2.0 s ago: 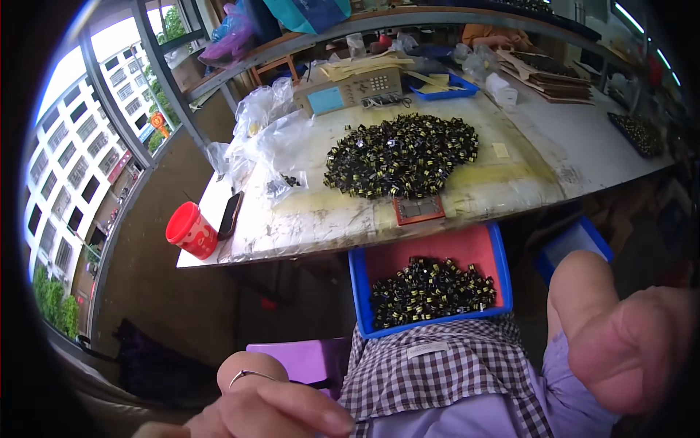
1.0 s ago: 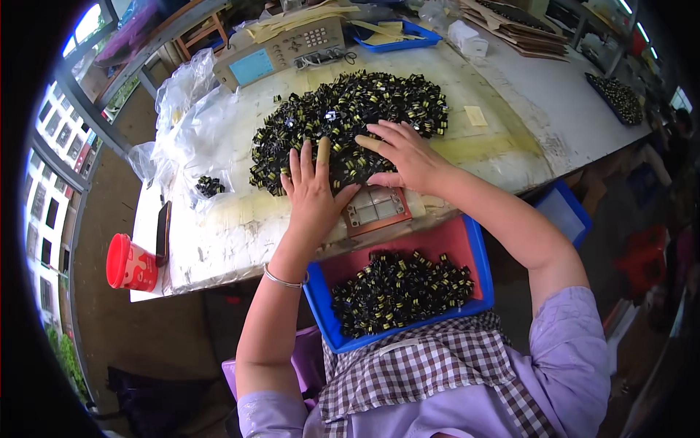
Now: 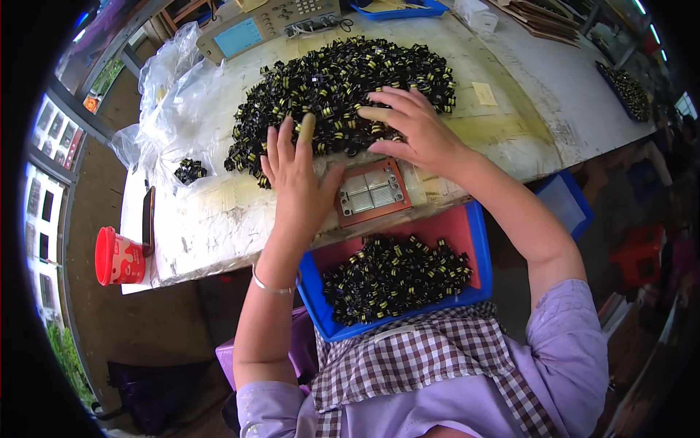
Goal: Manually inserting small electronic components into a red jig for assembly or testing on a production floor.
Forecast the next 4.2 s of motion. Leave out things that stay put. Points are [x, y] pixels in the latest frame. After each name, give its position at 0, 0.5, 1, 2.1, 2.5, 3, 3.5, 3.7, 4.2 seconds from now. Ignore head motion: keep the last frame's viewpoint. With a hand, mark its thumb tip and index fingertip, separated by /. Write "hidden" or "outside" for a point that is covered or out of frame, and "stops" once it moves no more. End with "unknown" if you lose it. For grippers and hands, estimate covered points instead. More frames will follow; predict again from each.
black and yellow coil component: hidden hidden [382, 170] [369, 190] [374, 210] hidden hidden hidden hidden
black and yellow coil component: hidden hidden [399, 142] [399, 142] [399, 142] [385, 161] [369, 191] [371, 191] hidden
black and yellow coil component: hidden hidden hidden hidden hidden hidden [326, 160] [332, 176] [372, 191]
black and yellow coil component: hidden hidden hidden hidden [364, 143] [364, 143] [364, 143] [364, 143] [382, 143]
left hand: [336, 162]/[310, 116] [340, 174]/[339, 162] [352, 200]/[350, 184] [353, 156]/[345, 144] [356, 190]/[353, 178] [369, 197]/[366, 183] [326, 168]/[316, 158] [339, 178]/[331, 162] [372, 199]/[364, 191]
right hand: [374, 143]/[362, 114] [382, 163]/[383, 156] [385, 179]/[377, 160] [377, 198]/[374, 183] [382, 191]/[382, 177] [385, 169]/[385, 152] [373, 198]/[372, 182] [372, 192]/[369, 175] [382, 155]/[382, 137]

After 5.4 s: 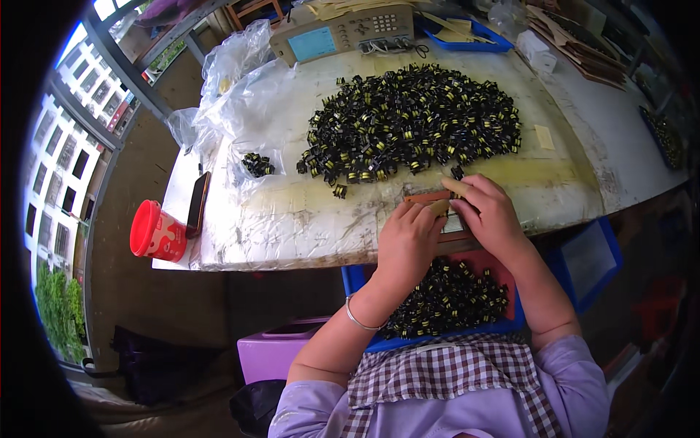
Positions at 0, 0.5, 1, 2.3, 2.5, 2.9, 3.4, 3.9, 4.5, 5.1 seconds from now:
black and yellow coil component: [455, 196] [455, 196] [458, 199] [467, 227] hidden hidden hidden hidden hidden hidden
black and yellow coil component: [457, 172] [457, 172] [457, 172] [456, 171] [462, 183] [437, 214] [434, 228] hidden hidden hidden
black and yellow coil component: hidden hidden hidden hidden hidden [372, 179] [394, 194] hidden hidden hidden
black and yellow coil component: hidden hidden hidden hidden hidden hidden hidden [476, 164] [447, 202] [437, 217]
black and yellow coil component: hidden hidden hidden hidden hidden hidden hidden [373, 197] [373, 197] [392, 201]
left hand: [441, 219]/[441, 205] [443, 219]/[439, 212] [295, 156]/[291, 145] [438, 223]/[443, 207] [438, 222]/[444, 206] [376, 179]/[371, 165] [390, 198]/[389, 181] [425, 218]/[422, 205] [441, 220]/[432, 213] [396, 206]/[389, 167]
right hand: [456, 202]/[446, 178] [456, 203]/[447, 179] [456, 203]/[451, 181] [447, 175]/[453, 159] [458, 188]/[458, 169] [440, 222]/[442, 205] [448, 200]/[448, 186] [471, 167]/[478, 157] [453, 207]/[457, 191] [441, 224]/[446, 210]

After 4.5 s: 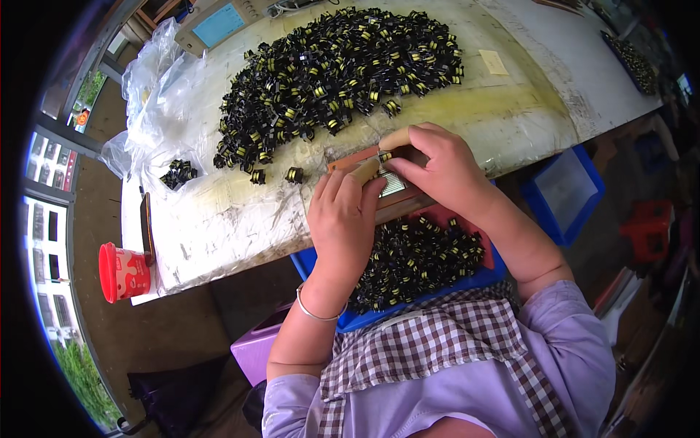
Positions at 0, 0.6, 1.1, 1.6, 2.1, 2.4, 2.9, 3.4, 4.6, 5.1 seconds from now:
black and yellow coil component: [257, 176] [257, 176] [257, 176] [257, 176] [257, 176] [261, 179] [305, 177] [360, 177] hidden hidden
black and yellow coil component: [384, 158] [375, 178] [372, 172] [390, 186] hidden hidden hidden hidden hidden hidden
black and yellow coil component: [294, 174] [318, 172] [345, 169] [362, 180] [379, 191] hidden hidden hidden hidden hidden
black and yellow coil component: [392, 107] [392, 107] [392, 107] [388, 129] [384, 152] [373, 173] hidden hidden hidden hidden
black and yellow coil component: hidden hidden hidden hidden hidden hidden hidden [383, 143] [380, 151] [372, 173]
left hand: [380, 180]/[367, 176] [326, 175]/[306, 135] [350, 178]/[340, 160] [373, 179]/[363, 168] [355, 176]/[349, 160] [271, 173]/[264, 163] [307, 182]/[303, 155] [360, 183]/[351, 169] [378, 181]/[367, 176] [311, 140]/[295, 138]
right hand: [392, 162]/[392, 142] [381, 184]/[383, 168] [378, 177]/[379, 161] [385, 121]/[388, 116] [381, 160]/[382, 141] [375, 183]/[375, 165] [360, 132]/[361, 110] [386, 149]/[382, 127] [385, 156]/[387, 139] [379, 179]/[378, 163]

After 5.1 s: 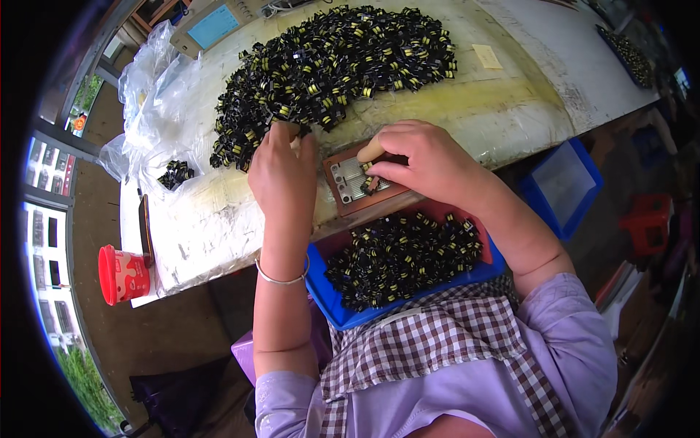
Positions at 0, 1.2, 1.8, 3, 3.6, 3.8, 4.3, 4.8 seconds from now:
black and yellow coil component: [367, 166] [375, 188] hidden hidden hidden hidden hidden hidden
black and yellow coil component: hidden [374, 105] [373, 144] [368, 166] hidden hidden hidden hidden
black and yellow coil component: hidden hidden hidden [329, 145] [354, 162] [370, 166] stops
left hand: [306, 135]/[291, 134] [364, 174]/[365, 156] [369, 173]/[368, 156] [334, 151]/[324, 134] [354, 172]/[346, 156] [374, 173]/[367, 157] stops
right hand: [374, 173]/[373, 156] [370, 112]/[369, 98] [381, 149]/[372, 131] [374, 171]/[376, 156] [375, 157]/[373, 145] [375, 97]/[379, 87] [379, 139]/[375, 120] [388, 151]/[396, 132]

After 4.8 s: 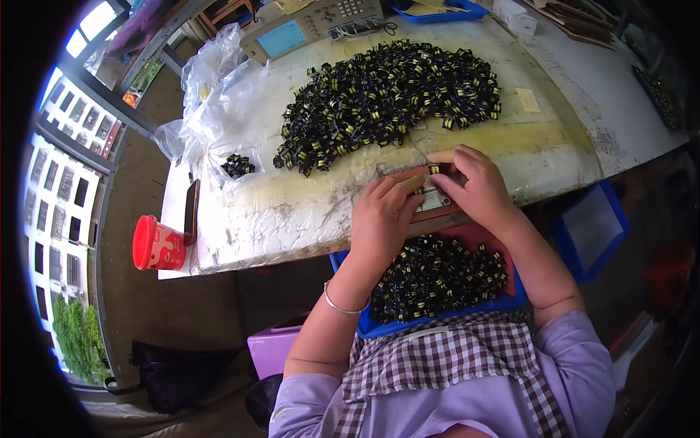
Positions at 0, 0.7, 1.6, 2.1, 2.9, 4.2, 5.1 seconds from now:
black and yellow coil component: [434, 170] [427, 175] [416, 190] hidden hidden hidden hidden
black and yellow coil component: hidden hidden hidden [384, 170] [402, 180] hidden hidden
black and yellow coil component: hidden hidden hidden [411, 165] [415, 189] hidden hidden
black and yellow coil component: hidden hidden hidden hidden hidden [404, 161] [406, 182]
left hand: [419, 198]/[417, 182] [408, 119]/[395, 98] [382, 168]/[362, 140] [390, 176]/[385, 171] [401, 187]/[395, 176] [404, 167]/[399, 149] [404, 188]/[398, 180]
right hand: [434, 179]/[443, 163] [431, 184]/[430, 166] [420, 197]/[419, 182] [411, 173]/[407, 158] [420, 194]/[421, 180] [420, 196]/[417, 181] [425, 196]/[422, 182]

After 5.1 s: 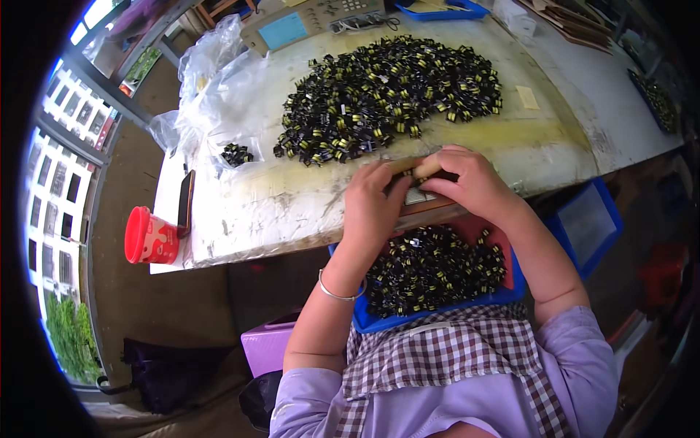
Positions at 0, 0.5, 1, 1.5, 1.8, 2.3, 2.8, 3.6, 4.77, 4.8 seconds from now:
black and yellow coil component: [407, 173] [407, 172] [414, 180] [422, 181] [422, 195] hidden hidden hidden hidden hidden
black and yellow coil component: hidden hidden [439, 153] [433, 156] [419, 178] [420, 178] [426, 187] hidden hidden hidden
left hand: [405, 179]/[399, 171] [406, 178]/[400, 167] [412, 185]/[408, 171] [421, 186]/[416, 177] [389, 153]/[384, 139] [375, 145]/[375, 134] [399, 184]/[390, 176] [376, 190]/[372, 172] [352, 161]/[344, 151] [353, 162]/[344, 153]
right hand: [426, 187]/[424, 173] [424, 185]/[425, 171] [436, 160]/[440, 146] [433, 163]/[430, 145] [430, 180]/[426, 166] [429, 181]/[427, 172] [437, 192]/[432, 181] [418, 134]/[423, 124] [423, 191]/[421, 176] [423, 191]/[422, 176]

